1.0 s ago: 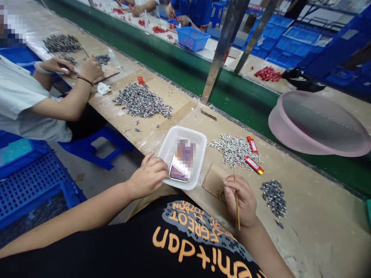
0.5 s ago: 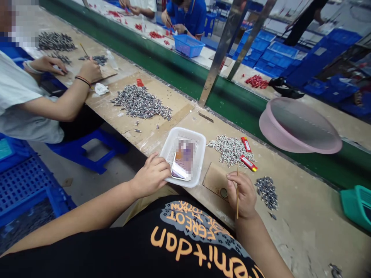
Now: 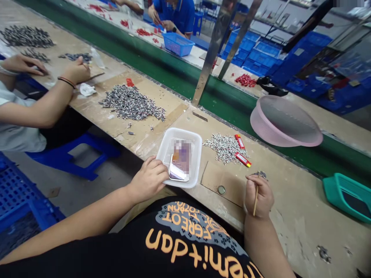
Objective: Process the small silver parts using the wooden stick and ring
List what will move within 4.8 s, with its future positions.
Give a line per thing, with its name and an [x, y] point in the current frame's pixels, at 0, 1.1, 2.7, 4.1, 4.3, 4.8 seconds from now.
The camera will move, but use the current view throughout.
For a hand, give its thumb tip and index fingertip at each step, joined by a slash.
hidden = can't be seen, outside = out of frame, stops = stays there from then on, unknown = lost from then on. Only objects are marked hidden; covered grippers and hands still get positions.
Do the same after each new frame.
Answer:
wooden stick: [256, 196] [255, 194] hidden [244, 210] [238, 205] [257, 209]
white plastic tray: [179, 158] [179, 154] [181, 104] stops
white smartphone: [180, 160] [181, 157] [186, 107] stops
small gray and silver part: hidden hidden hidden [227, 204] [219, 197] [218, 194]
left hand: [166, 181]/[167, 180] [166, 176]/[169, 176] [196, 186]/[209, 186] [227, 204]/[224, 202] [219, 194]/[216, 194] [220, 192]/[215, 192]

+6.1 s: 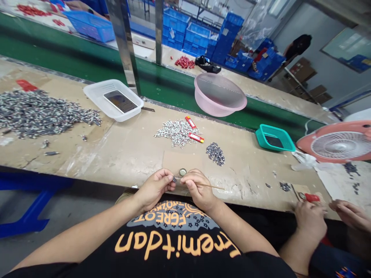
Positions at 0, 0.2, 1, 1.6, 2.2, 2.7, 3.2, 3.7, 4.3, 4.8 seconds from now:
wooden stick: [201, 185] [200, 184] [187, 178] [178, 155] [178, 154] [186, 171] [206, 187] [209, 186] [207, 188] [252, 176]
small gray and silver part: [174, 179] [174, 178] [172, 177] [161, 167] [160, 167] [163, 171] [184, 185] [190, 179] [189, 177] [160, 168]
left hand: [174, 176]/[172, 178] [174, 176]/[172, 178] [170, 173]/[168, 176] [159, 164]/[158, 167] [158, 164]/[157, 167] [161, 168]/[159, 171] [183, 180]/[180, 184] [189, 177]/[186, 175] [189, 182]/[184, 175] [162, 169]/[160, 164]
right hand: [188, 181]/[181, 183] [186, 182]/[180, 184] [192, 177]/[184, 177] [174, 146]/[174, 147] [172, 145]/[173, 146] [179, 158]/[171, 158] [194, 173]/[192, 173] [195, 180]/[197, 179] [195, 181]/[194, 180] [246, 165]/[241, 164]

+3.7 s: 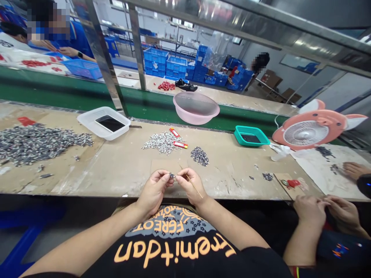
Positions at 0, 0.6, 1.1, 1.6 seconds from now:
wooden stick: [189, 181] [187, 183] [229, 168] [207, 172]
small gray and silver part: [172, 177] [170, 176] [146, 172] [109, 161]
left hand: [170, 175]/[169, 174] [170, 179]/[167, 174] [148, 173]/[146, 170] [111, 162]/[107, 161]
right hand: [176, 177]/[179, 176] [175, 178]/[176, 178] [222, 160]/[218, 160] [204, 166]/[203, 165]

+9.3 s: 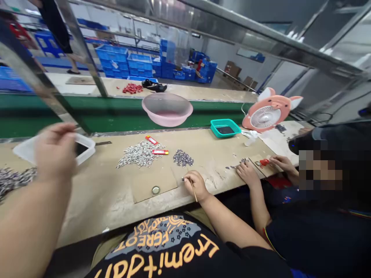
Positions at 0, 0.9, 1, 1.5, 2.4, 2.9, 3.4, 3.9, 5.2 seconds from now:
wooden stick: [193, 189] [170, 191] [170, 190] [172, 187] [167, 194] [170, 187] [167, 193] [167, 194] [159, 171]
small gray and silver part: [183, 179] [144, 202] [144, 202] [145, 199] [145, 201] [145, 200] [146, 201] [146, 200] [133, 196]
left hand: [95, 144]/[97, 138] [142, 200]/[142, 202] [142, 200]/[142, 201] [143, 197]/[143, 199] [142, 198]/[143, 200] [143, 197]/[143, 200] [144, 197]/[144, 200] [144, 197]/[144, 200] [131, 194]/[132, 196]
right hand: [186, 179]/[183, 180] [162, 191]/[157, 192] [161, 191]/[157, 192] [161, 188]/[157, 194] [155, 196]/[151, 203] [159, 188]/[157, 194] [155, 195]/[151, 202] [153, 197]/[150, 203] [148, 167]/[149, 166]

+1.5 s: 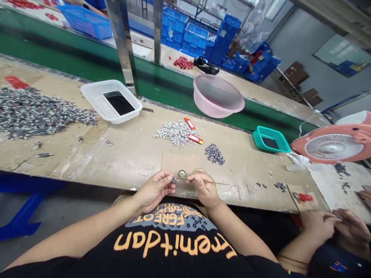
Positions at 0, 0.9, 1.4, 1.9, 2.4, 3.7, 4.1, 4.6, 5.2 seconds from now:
wooden stick: [206, 181] [201, 187] [201, 180] [202, 186] [201, 187] [188, 157] [184, 156] [179, 155] [175, 182]
small gray and silver part: [174, 180] [174, 181] [174, 181] [175, 182] [175, 181] [166, 173] [165, 173] [163, 172] [163, 169]
left hand: [173, 177]/[172, 179] [173, 178]/[171, 180] [174, 178]/[172, 180] [174, 178]/[172, 180] [175, 178]/[172, 180] [164, 169]/[163, 171] [163, 169]/[162, 171] [161, 169]/[160, 171] [159, 169]/[158, 170]
right hand: [195, 177]/[187, 181] [189, 183]/[181, 187] [190, 176]/[185, 180] [189, 182]/[182, 186] [187, 183]/[181, 187] [179, 149]/[179, 149] [175, 148]/[177, 149] [174, 147]/[176, 148] [166, 172]/[165, 173]

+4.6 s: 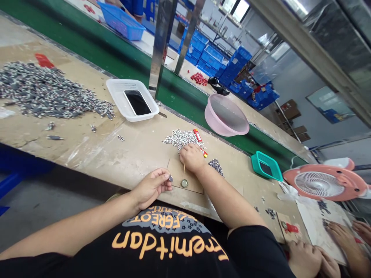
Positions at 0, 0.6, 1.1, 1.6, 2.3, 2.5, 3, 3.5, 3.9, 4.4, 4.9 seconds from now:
wooden stick: [184, 164] [181, 191] [181, 192] [185, 190] [216, 186] [211, 181] [197, 202] [201, 202] [204, 191] [208, 194] [208, 202]
small gray and silver part: [170, 178] [171, 176] [170, 176] [169, 179] [136, 144] [133, 143] stops
small gray and silver part: hidden hidden hidden hidden hidden hidden [190, 181] [180, 180] [176, 183] [180, 187] [181, 189]
left hand: [171, 175]/[169, 177] [170, 176]/[167, 176] [171, 179]/[168, 176] [170, 182]/[167, 175] [139, 143]/[137, 140] [148, 146]/[148, 142] [193, 185]/[188, 180] [180, 181]/[178, 178] [175, 181]/[174, 179] [180, 185]/[179, 185] [181, 187]/[180, 187]
right hand: [182, 155]/[183, 156] [174, 179]/[172, 180] [173, 181]/[171, 182] [174, 182]/[174, 182] [214, 176]/[213, 176] [212, 174]/[212, 174] [193, 184]/[192, 184] [192, 187]/[187, 180] [196, 187]/[191, 188] [198, 189]/[193, 190] [195, 196]/[189, 198]

